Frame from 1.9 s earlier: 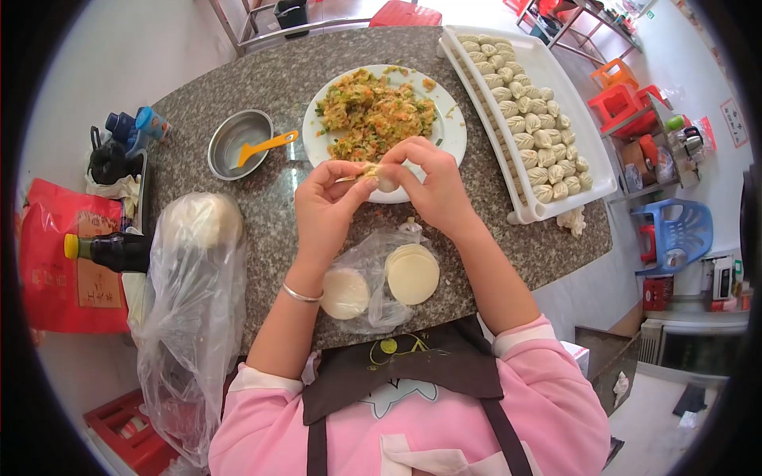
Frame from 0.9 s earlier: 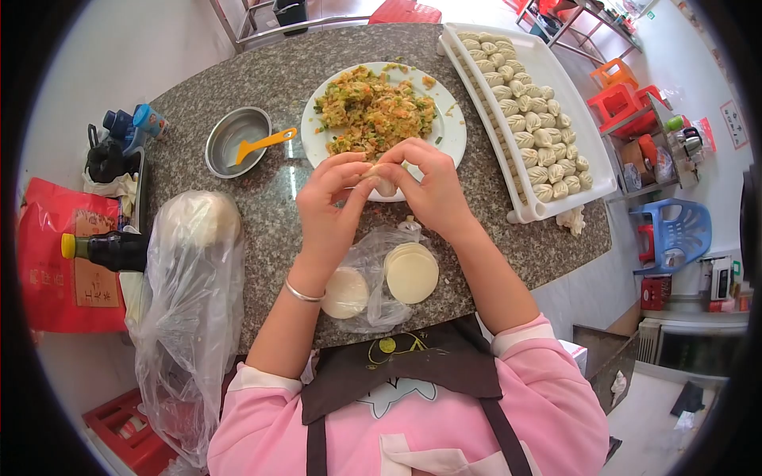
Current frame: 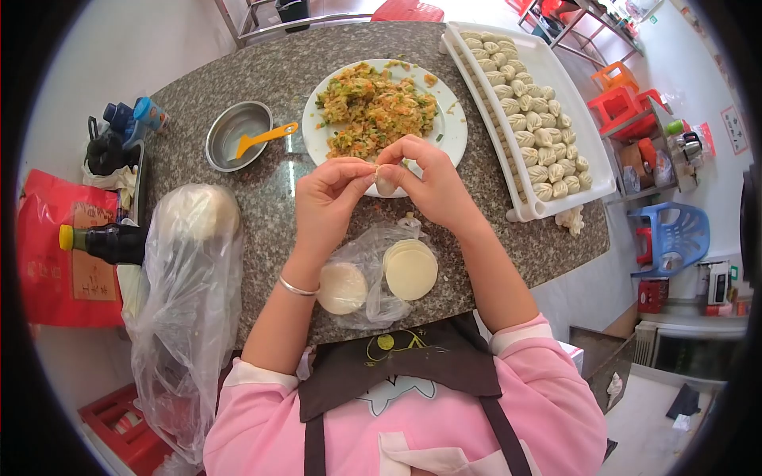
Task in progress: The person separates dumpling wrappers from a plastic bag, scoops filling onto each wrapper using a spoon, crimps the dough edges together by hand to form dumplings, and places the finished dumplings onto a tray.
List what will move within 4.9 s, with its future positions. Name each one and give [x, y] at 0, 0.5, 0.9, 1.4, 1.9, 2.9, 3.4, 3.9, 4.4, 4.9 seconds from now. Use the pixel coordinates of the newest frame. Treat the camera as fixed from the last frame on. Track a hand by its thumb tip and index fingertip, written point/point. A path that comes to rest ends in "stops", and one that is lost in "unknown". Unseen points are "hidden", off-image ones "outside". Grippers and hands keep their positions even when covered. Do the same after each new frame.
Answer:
pleated dumpling: [385, 181] [377, 179] [374, 180] [381, 179] [372, 166] [533, 58] hidden hidden hidden hidden
left hand: [371, 179]/[373, 169] [366, 170]/[372, 165] [370, 172]/[371, 163] [359, 166]/[385, 161] [347, 160]/[372, 154] [418, 258]/[416, 246] [415, 262]/[421, 250] [418, 266]/[421, 254] [403, 304]/[402, 268] [409, 311]/[414, 296]
right hand: [384, 168]/[386, 164] [384, 164]/[386, 163] [379, 168]/[384, 166] [399, 159]/[390, 151] [418, 272]/[413, 264] [526, 58]/[534, 47] [538, 72]/[542, 84] [438, 278]/[439, 260] [429, 273]/[432, 265] [432, 270]/[434, 263]

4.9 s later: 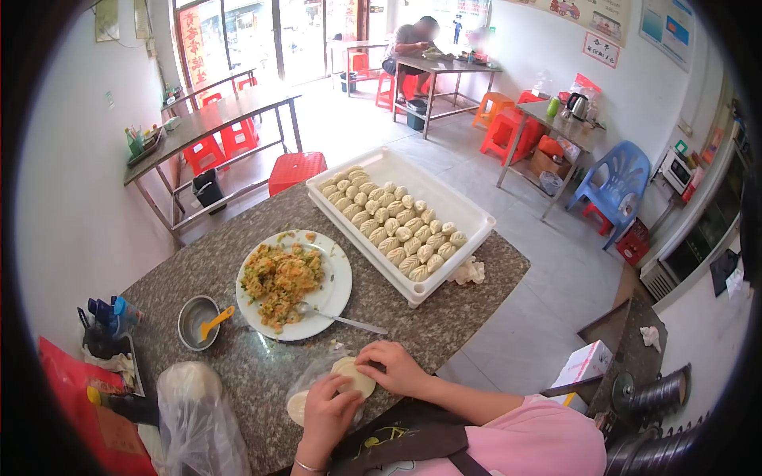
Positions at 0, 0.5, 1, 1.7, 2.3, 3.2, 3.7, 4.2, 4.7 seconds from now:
round dumpling wrapper: [354, 376] [359, 381] [353, 378] [349, 377] [352, 376] [336, 335] [279, 373] [265, 374] [283, 362]
metal spoon: [339, 319] [339, 319] [339, 319] [339, 319] [339, 319] [339, 319] [327, 313] [303, 316] [318, 316]
left hand: [361, 405]/[356, 393] [357, 406]/[355, 399] [349, 392]/[348, 387] [355, 406]/[352, 397] [355, 399]/[340, 365] [315, 369]/[321, 353] [260, 374]/[276, 357] [260, 372]/[262, 362] [259, 361]/[273, 353]
right hand: [361, 370]/[361, 365] [366, 368]/[365, 361] [364, 386]/[360, 374] [364, 397]/[361, 388] [360, 384]/[364, 378] [325, 338]/[326, 331] [340, 332]/[333, 311] [321, 328]/[312, 321] [339, 331]/[331, 323]

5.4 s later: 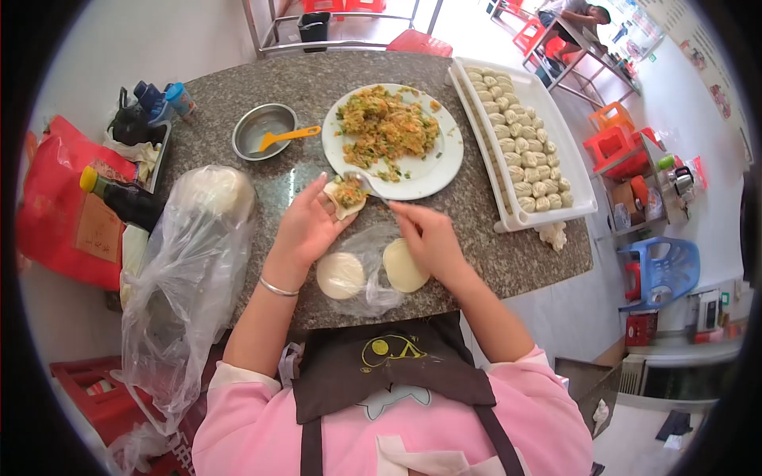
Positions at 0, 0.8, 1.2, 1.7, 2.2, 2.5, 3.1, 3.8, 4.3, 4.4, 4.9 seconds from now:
round dumpling wrapper: [346, 196] [368, 177] [378, 162] [365, 162] [363, 165] [360, 161] [366, 160] [374, 157] [378, 165] [383, 168] [384, 170]
metal spoon: [376, 194] [392, 193] [418, 169] [402, 172] [399, 172] [390, 177] [413, 169] hidden hidden hidden hidden
left hand: [322, 175]/[346, 180] [344, 164]/[367, 157] [359, 155]/[375, 143] [342, 150]/[362, 140] [339, 150]/[361, 141] [335, 149]/[357, 141] [360, 166]/[363, 143] [365, 170]/[367, 156] [370, 175]/[371, 166] [374, 177]/[376, 167] [375, 179]/[374, 169]
right hand: [401, 221]/[394, 205] [420, 225]/[410, 207] [444, 205]/[438, 188] [426, 211]/[420, 192] [422, 211]/[416, 191] [420, 216]/[411, 195] [422, 181]/[421, 165] [390, 153]/[389, 150] [393, 164]/[392, 161] [393, 166]/[390, 165] [396, 166]/[396, 166]

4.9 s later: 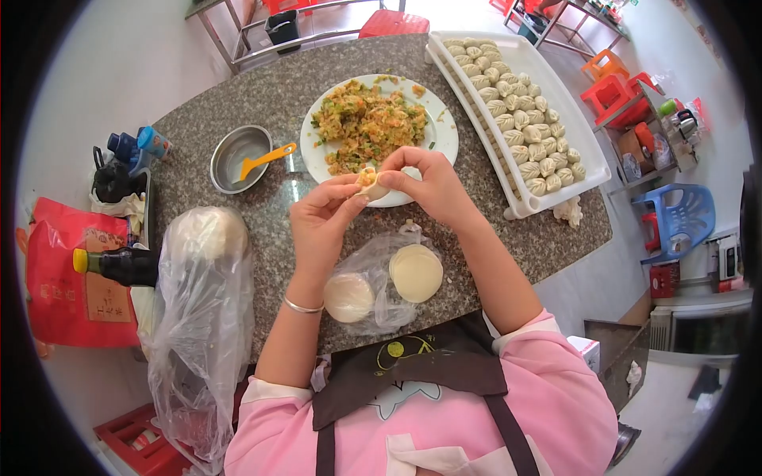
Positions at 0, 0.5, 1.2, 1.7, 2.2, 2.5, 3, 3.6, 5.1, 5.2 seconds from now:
round dumpling wrapper: [370, 183] [376, 186] [379, 193] [380, 191] [379, 197] [378, 197] [376, 196] [364, 193] [357, 195] [357, 197]
left hand: [362, 196]/[359, 184] [367, 197]/[364, 181] [364, 200]/[364, 189] [365, 197]/[367, 189] [364, 195]/[362, 183] [366, 198]/[368, 190] [362, 197]/[362, 188] [352, 190]/[351, 183] [335, 186]/[364, 177] [334, 186]/[364, 179]
right hand: [382, 177]/[383, 175] [386, 177]/[388, 175] [382, 182]/[384, 178] [384, 179]/[388, 176] [378, 185]/[382, 181] [380, 184]/[381, 181] [380, 183]/[383, 179] [372, 184]/[376, 181] [372, 208]/[355, 181] [373, 205]/[357, 175]

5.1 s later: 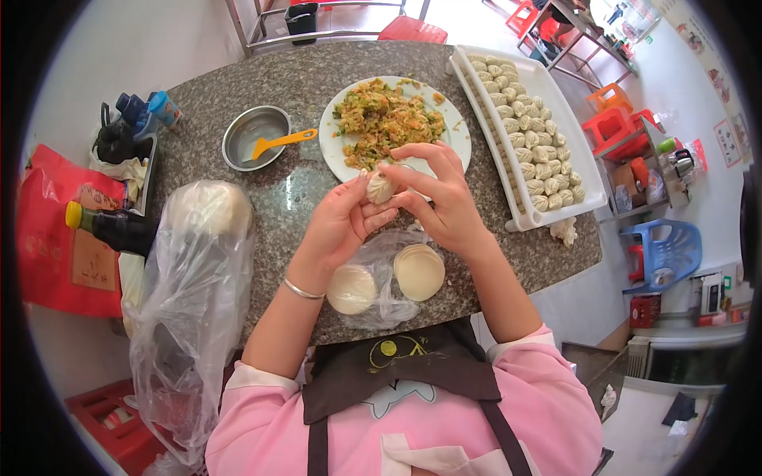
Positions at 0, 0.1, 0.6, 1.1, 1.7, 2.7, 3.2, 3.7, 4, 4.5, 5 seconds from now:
round dumpling wrapper: [380, 187] [380, 188] [394, 195] hidden hidden hidden hidden hidden hidden hidden hidden
round dumpling wrapper: [419, 274] [419, 274] [419, 274] [419, 274] [419, 274] [418, 274] [417, 272] [396, 267] [370, 250] [358, 236] [359, 226]
metal spoon: [441, 197] [441, 197] [441, 197] [441, 197] [441, 197] [441, 197] [441, 197] [441, 197] [429, 182] [430, 163] [421, 183]
left hand: [358, 175]/[386, 171] [358, 175]/[387, 172] [377, 183]/[394, 166] [386, 190]/[393, 169] [378, 184]/[393, 175] [407, 288]/[408, 263] [416, 308]/[421, 286] [398, 276]/[403, 261] [355, 242]/[372, 231] [336, 237]/[350, 221] [343, 223]/[357, 210]
right hand: [395, 200]/[383, 172] [397, 198]/[387, 166] [403, 196]/[400, 150] [527, 67]/[528, 69] [539, 76]/[543, 88] [432, 268]/[439, 263] [434, 284]/[440, 275] [459, 243]/[461, 219] [449, 212]/[444, 190] [452, 189]/[442, 173] [446, 205]/[436, 186]

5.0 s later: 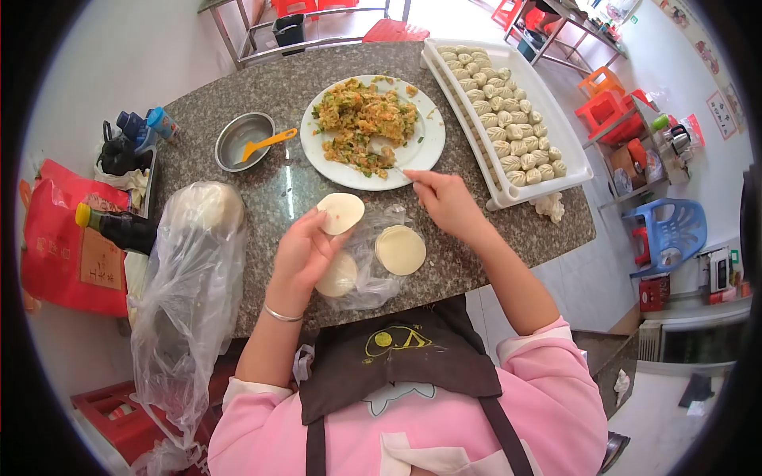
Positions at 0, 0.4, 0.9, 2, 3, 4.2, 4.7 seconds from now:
round dumpling wrapper: [339, 213] [350, 196] [347, 197] [349, 149] [346, 154] [352, 162] [361, 163]
metal spoon: [394, 168] [373, 196] [377, 177] hidden hidden hidden hidden
left hand: [321, 209]/[336, 198] [322, 184]/[344, 174] [318, 183]/[341, 179] [334, 147]/[342, 128] [344, 160]/[339, 143] [352, 167]/[348, 159] [358, 170]/[356, 159]
right hand: [419, 186]/[409, 170] [410, 224]/[395, 205] [404, 209]/[396, 191] [371, 155]/[368, 146] [364, 150]/[362, 147] [364, 157]/[367, 155] [368, 156]/[371, 157]

